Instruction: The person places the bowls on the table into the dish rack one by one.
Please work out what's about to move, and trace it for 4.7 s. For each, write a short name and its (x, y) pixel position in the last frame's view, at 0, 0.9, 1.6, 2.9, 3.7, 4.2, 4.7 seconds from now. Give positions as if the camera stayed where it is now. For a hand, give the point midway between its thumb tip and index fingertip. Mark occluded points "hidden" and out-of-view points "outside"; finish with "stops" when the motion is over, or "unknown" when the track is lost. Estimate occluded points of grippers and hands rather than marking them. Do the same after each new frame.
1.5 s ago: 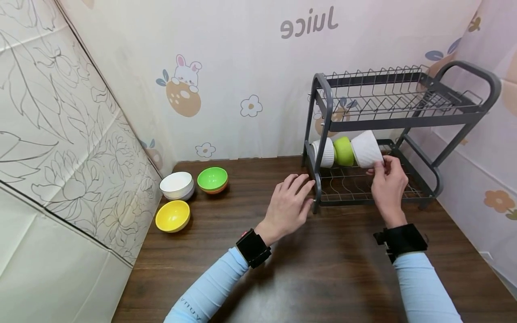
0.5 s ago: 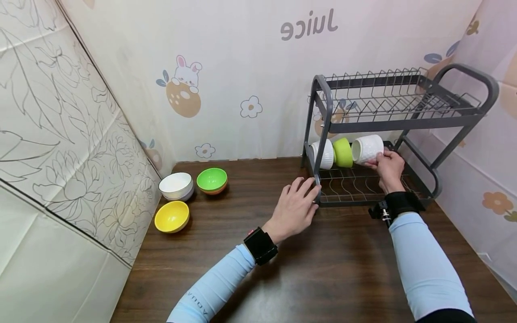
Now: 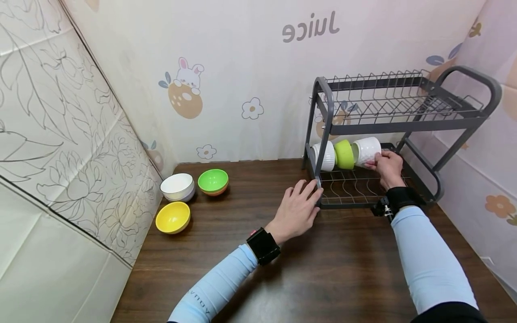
left hand: (329, 200) (329, 203) (330, 206) (240, 202) (191, 225) stops
right hand: (385, 152) (388, 154) (392, 154) (341, 186) (336, 187) stops

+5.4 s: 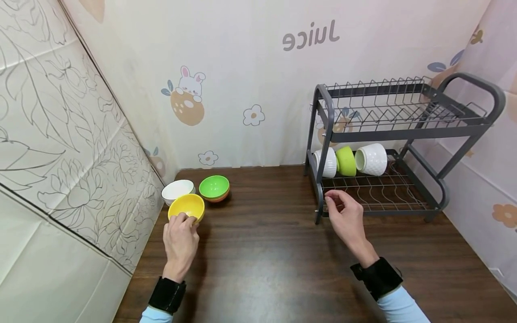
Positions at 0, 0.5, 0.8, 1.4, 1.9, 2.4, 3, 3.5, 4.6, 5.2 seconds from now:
yellow bowl: (187, 208) (198, 203) (212, 196) (233, 187) (251, 183) (269, 181) (283, 180) (289, 180) (336, 176) (368, 168)
left hand: (201, 224) (213, 220) (227, 214) (245, 206) (261, 201) (280, 201) (293, 201) (300, 201) (325, 197) (333, 205)
right hand: (336, 197) (335, 198) (334, 198) (330, 198) (325, 199) (310, 201) (300, 204) (306, 203) (352, 196) (389, 186)

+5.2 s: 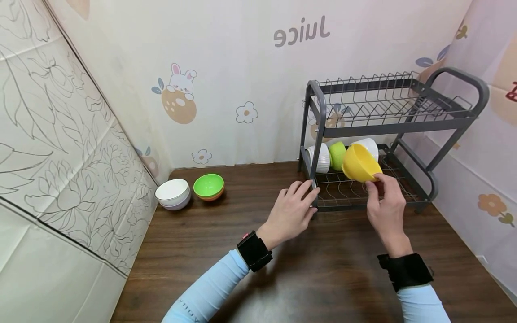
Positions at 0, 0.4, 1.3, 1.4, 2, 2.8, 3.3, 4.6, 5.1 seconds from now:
yellow bowl: (360, 163) (371, 158) (399, 146) (398, 146) (391, 151) (386, 152) stops
left hand: (327, 200) (330, 201) (327, 202) (327, 202) (327, 202) (327, 203) (326, 202) (327, 202) (310, 206)
right hand: (381, 180) (393, 171) (421, 148) (420, 147) (408, 152) (401, 153) (397, 153) (406, 153) (372, 170)

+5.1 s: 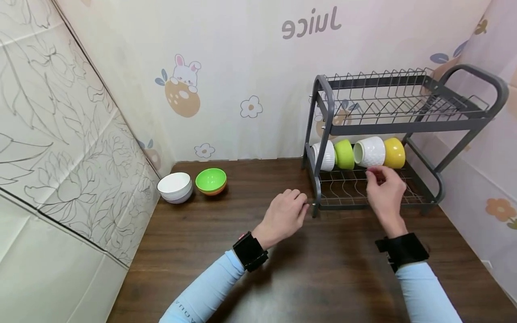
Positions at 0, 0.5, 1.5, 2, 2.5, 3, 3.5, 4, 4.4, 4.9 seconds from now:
bright green bowl: (211, 179) (211, 179) (211, 178) (213, 173) (224, 169) (236, 168) (245, 171) (254, 172) (263, 174) (281, 177)
left hand: (314, 206) (243, 185) (224, 191) (225, 187) (236, 184) (249, 184) (256, 187) (263, 190) (270, 194) (289, 196)
right hand: (379, 170) (339, 194) (325, 206) (324, 206) (324, 207) (324, 207) (324, 207) (324, 206) (323, 204) (313, 198)

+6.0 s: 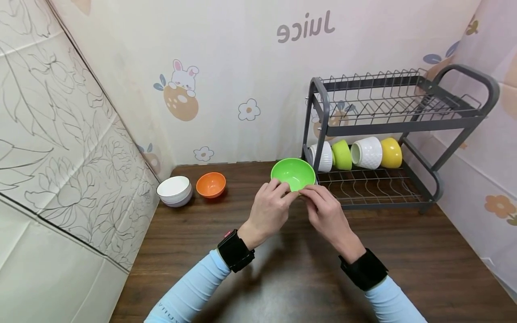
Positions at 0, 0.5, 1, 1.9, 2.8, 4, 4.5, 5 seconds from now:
bright green bowl: (293, 175) (315, 172) (329, 172) (339, 171) (331, 179) (327, 182) stops
left hand: (301, 194) (315, 186) (320, 186) (327, 195) (330, 194) (329, 195) (329, 195) (324, 195)
right hand: (310, 197) (331, 191) (349, 191) (362, 182) (351, 185) (345, 188) stops

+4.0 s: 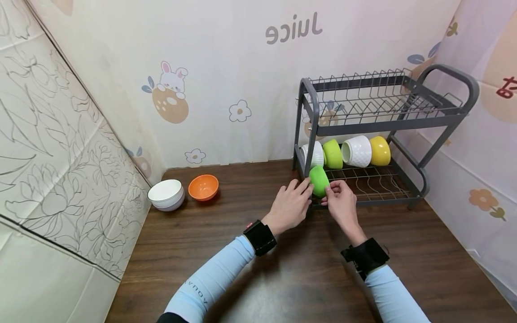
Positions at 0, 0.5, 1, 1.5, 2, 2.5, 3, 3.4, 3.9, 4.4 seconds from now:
shallow white bowl: (165, 192) (165, 192) (165, 192) (165, 192) (165, 192) (163, 189) (164, 189) (164, 189) (165, 185) (182, 184)
left hand: (321, 194) (321, 194) (316, 194) (283, 202) (206, 190) (178, 199) (176, 200) (175, 200) (177, 198) (194, 197)
right hand: (336, 186) (334, 187) (334, 185) (308, 204) (300, 208) (299, 208) (301, 208) (288, 205) (263, 205) (254, 206)

